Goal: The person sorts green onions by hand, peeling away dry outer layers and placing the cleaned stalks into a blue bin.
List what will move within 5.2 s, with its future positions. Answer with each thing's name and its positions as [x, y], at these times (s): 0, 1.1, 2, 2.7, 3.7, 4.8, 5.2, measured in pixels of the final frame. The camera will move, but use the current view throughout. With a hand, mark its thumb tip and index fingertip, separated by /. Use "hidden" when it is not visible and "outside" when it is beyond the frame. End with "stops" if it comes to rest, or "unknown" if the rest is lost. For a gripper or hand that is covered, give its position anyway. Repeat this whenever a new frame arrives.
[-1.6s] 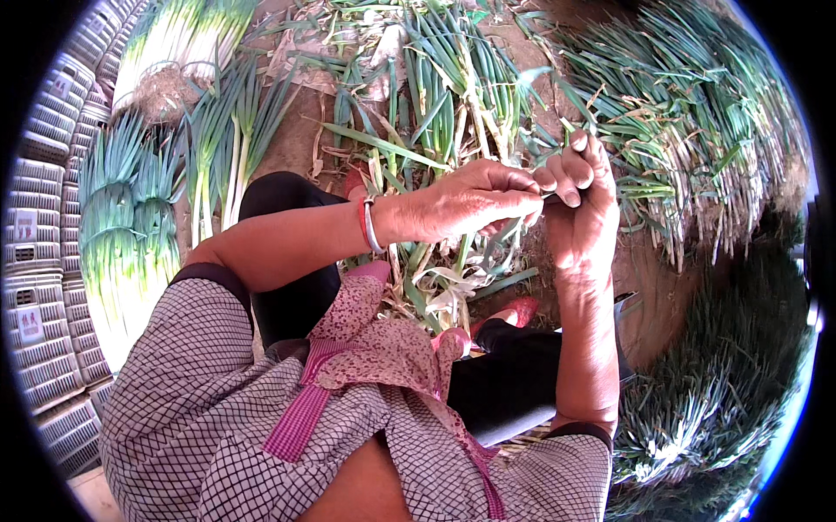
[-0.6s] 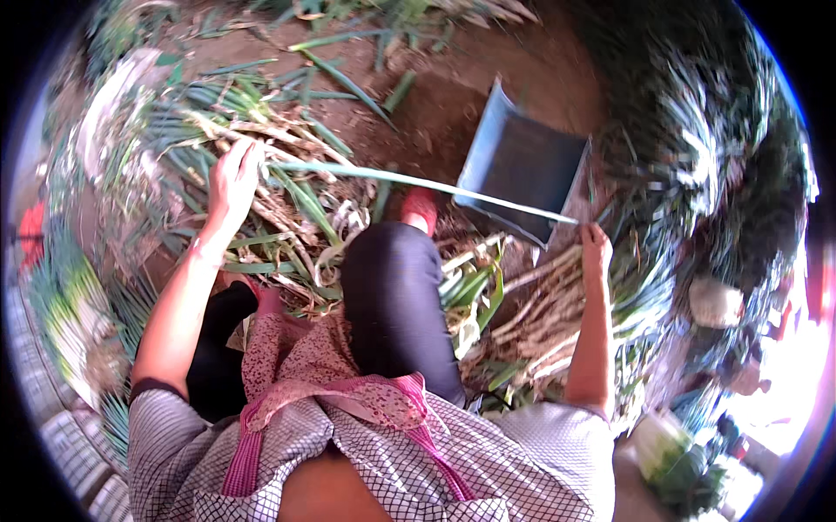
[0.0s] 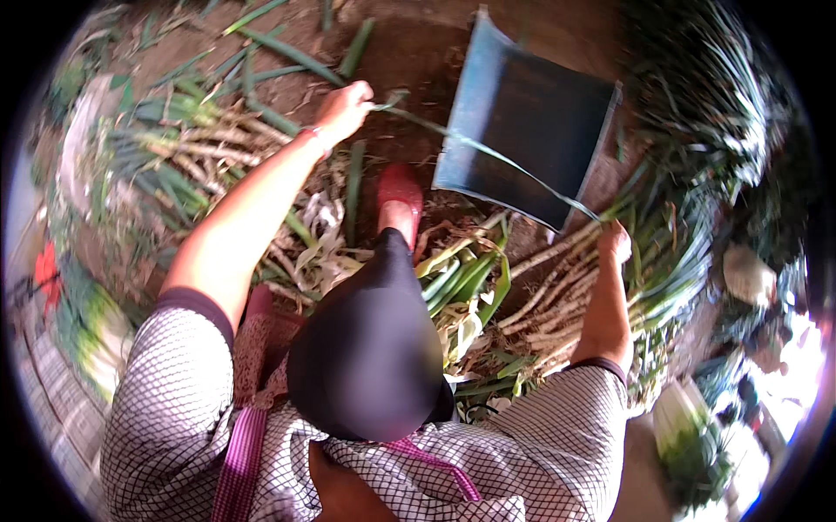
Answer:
bunch of peeled green onions: [113, 464] [113, 464] [178, 407] [179, 409] [187, 433] hidden [763, 240]
left hand: [374, 103]/[370, 98] [281, 394]/[270, 400] [206, 388]/[220, 382] [257, 377]/[246, 398] [248, 381]/[258, 378] [81, 396]/[77, 332] [780, 283]/[778, 230]
right hand: [607, 229]/[611, 228] [246, 214]/[246, 211] [181, 366]/[194, 359] [202, 409]/[210, 401] [226, 404]/[236, 397] outside/[174, 480] [667, 387]/[714, 318]

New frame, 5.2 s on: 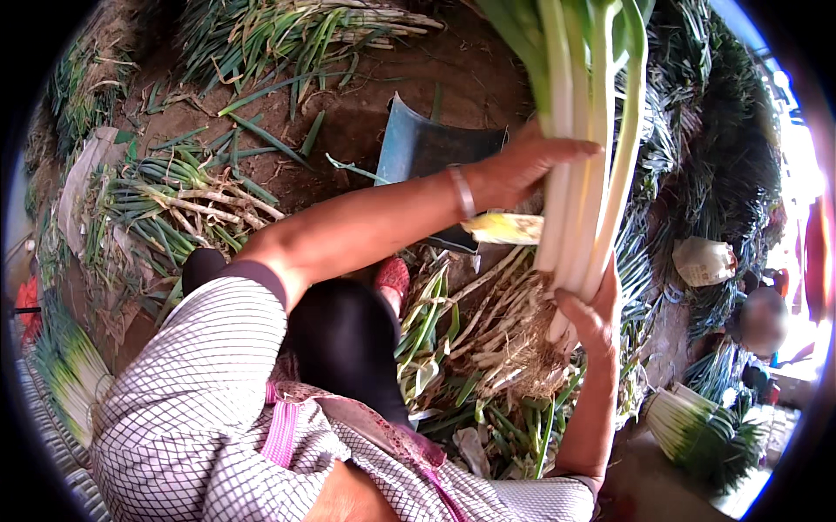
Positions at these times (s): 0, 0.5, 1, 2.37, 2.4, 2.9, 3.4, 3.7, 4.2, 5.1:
green tying strap: [363, 172] [363, 172] [363, 172] [363, 172] [363, 172] [401, 173] [431, 166] stops
blue curved bin: [438, 157] [438, 157] [432, 179] [427, 163] stops
bunch of peeled green onions: [585, 144] [517, 196] [520, 174] [507, 156] stops
slender green onion: hidden [500, 174] [500, 174] [442, 117] [440, 119] [436, 135] [404, 148] [390, 157] stops
peeled green onion: hidden hidden hidden hidden hidden hidden hidden [518, 184] [534, 186] [403, 162]
left hand: [590, 145]/[593, 128] [436, 238]/[441, 210] [402, 250]/[396, 243] [404, 230]/[404, 208] [404, 229]/[406, 205] [389, 206]/[385, 209] [399, 181]/[392, 181] [393, 189]/[385, 180] [386, 185]/[383, 183] [390, 191]/[387, 187]
right hand: [565, 291]/[585, 226] [498, 254]/[516, 238] [530, 222]/[522, 221] [436, 149]/[433, 158] [436, 153]/[433, 162] [418, 172]/[427, 165] [389, 207]/[404, 197] [429, 192]/[436, 181] [529, 223]/[531, 228] [397, 206]/[404, 201]

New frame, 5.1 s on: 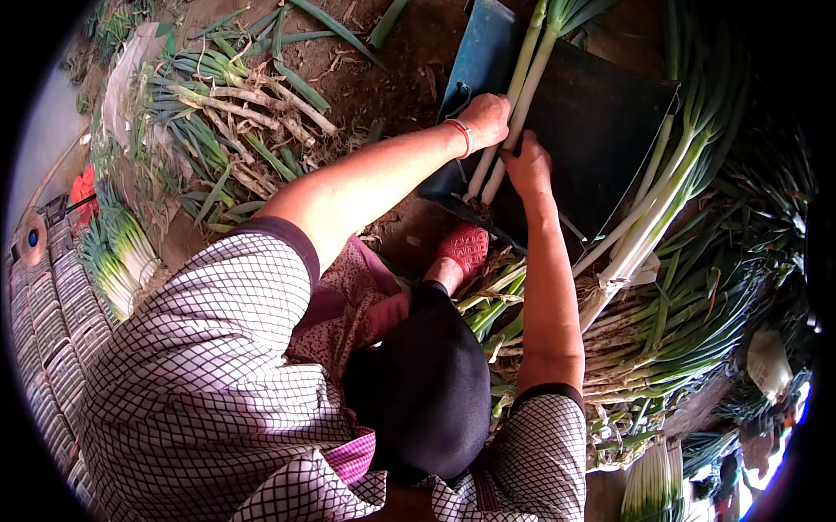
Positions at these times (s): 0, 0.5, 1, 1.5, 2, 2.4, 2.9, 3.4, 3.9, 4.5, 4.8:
green tying strap: [580, 195] [580, 195] [580, 195] [580, 195] [580, 195] [550, 195] [528, 196] [516, 196] [538, 227] [458, 151] [415, 157]
thick green onion: hidden hidden hidden [677, 200] [788, 170] [557, 77] [545, 92] [551, 115] stops
left hand: [500, 123]/[497, 116] [518, 133]/[495, 108] [519, 131]/[497, 110] [516, 132]/[497, 109] [519, 132]/[498, 106] [521, 133]/[502, 109] [518, 129]/[498, 106] [533, 140]/[501, 81] [535, 141]/[505, 81] [441, 150]/[445, 148] [333, 165]/[333, 162]
right hand: [504, 149]/[516, 143] [497, 158]/[513, 142] [515, 190]/[522, 178] [643, 228]/[653, 235] [705, 263]/[712, 252] [544, 129]/[544, 129] [504, 183]/[520, 182] [526, 213]/[531, 212] [568, 284]/[574, 270] [636, 289]/[640, 276] [594, 283]/[612, 256]

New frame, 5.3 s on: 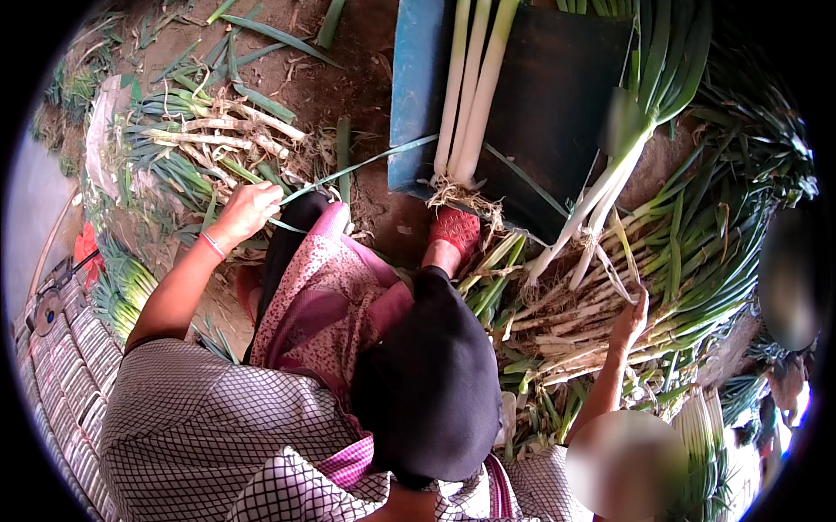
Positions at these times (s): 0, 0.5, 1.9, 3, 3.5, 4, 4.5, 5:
green tying strap: [389, 153] [317, 145] stops
peeled green onion: [604, 185] [612, 181] [528, 39] [523, 52] [517, 30] stops
thick green onion: hidden hidden [642, 118] [642, 118] [658, 116] [569, 36] [540, 49] [532, 61]
left hand: [278, 208]/[272, 203] [483, 81]/[469, 34] [499, 90]/[498, 51] [510, 87]/[497, 45] [505, 89]/[505, 51] [513, 94]/[512, 52] [509, 94]/[504, 53] [514, 90]/[502, 50]
right hand: [634, 299]/[633, 282] [597, 209]/[614, 200] [508, 85]/[531, 61] [506, 111]/[521, 91] [641, 165]/[651, 162] [555, 106]/[555, 108] [505, 131]/[522, 132] [498, 130]/[524, 125]

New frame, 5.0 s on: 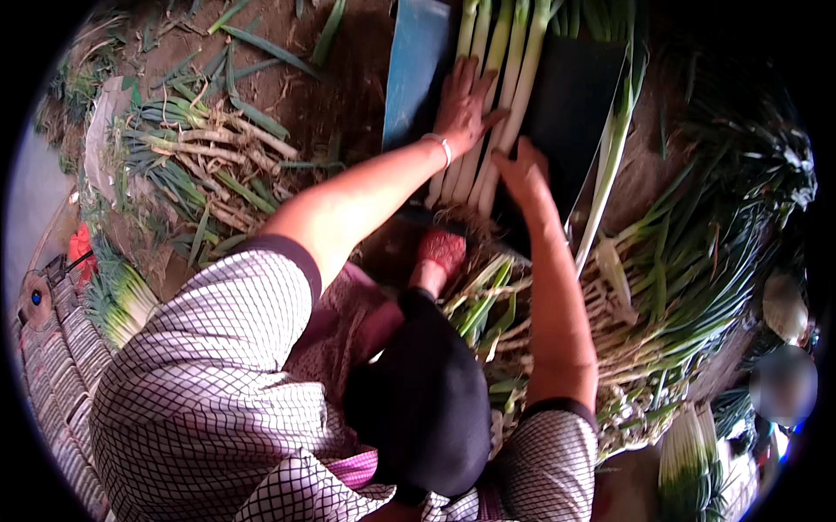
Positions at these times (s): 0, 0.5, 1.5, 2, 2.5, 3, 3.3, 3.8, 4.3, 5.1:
thick green onion: [525, 85] [570, 64] [522, 53] stops
peeled green onion: [609, 170] [609, 170] [609, 170] [609, 170] [641, 158] [624, 67] [537, 71] [528, 83] [539, 63] [539, 63]
peeled green onion: hidden hidden hidden hidden [605, 152] [605, 152] [605, 152] [605, 152] [605, 152] [799, 304]
left hand: [506, 114]/[496, 74] [496, 114]/[493, 74] [506, 117]/[504, 72] [506, 124]/[511, 78] [509, 121]/[512, 76] [514, 123]/[515, 77] [510, 124]/[512, 80] [510, 115]/[510, 79] [513, 124]/[507, 76] [519, 126]/[515, 77]
right hand: [489, 154]/[515, 149] [534, 129]/[575, 103] [556, 53]/[563, 40] outside [629, 180]/[631, 187] [639, 48]/[632, 58] [512, 127]/[535, 125] [507, 140]/[517, 137] [609, 151]/[611, 151] [721, 341]/[726, 329]

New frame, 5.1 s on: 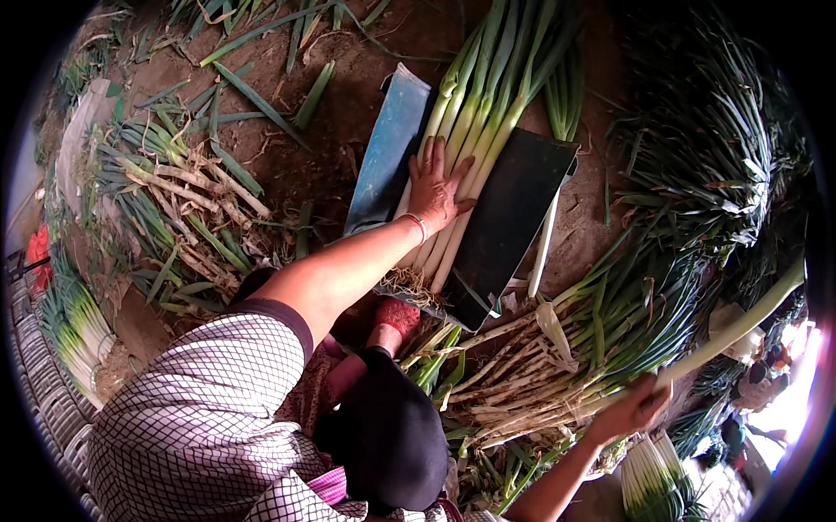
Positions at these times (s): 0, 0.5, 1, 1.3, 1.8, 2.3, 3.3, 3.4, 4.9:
peeled green onion: [725, 337] [495, 156] [493, 156] [493, 156] [493, 156] [493, 156] [496, 150] [498, 147] [467, 154]
peeled green onion: [546, 235] [546, 235] [563, 208] [578, 177] [522, 184] [495, 184] [509, 154] [509, 152] [500, 170]
left hand: [473, 203]/[473, 158] [461, 193]/[467, 156] [463, 205]/[467, 159] [462, 200]/[463, 157] [463, 204]/[468, 160] [464, 203]/[469, 160] [481, 199]/[470, 180] [485, 197]/[475, 183] [424, 167]/[418, 151]
right hand: [655, 375]/[660, 365] [485, 192]/[490, 192] [556, 229]/[563, 233] [577, 195]/[571, 205] [503, 220]/[516, 208] [467, 251]/[482, 243] [468, 237]/[473, 240] [466, 237]/[472, 238] [461, 233]/[474, 239]

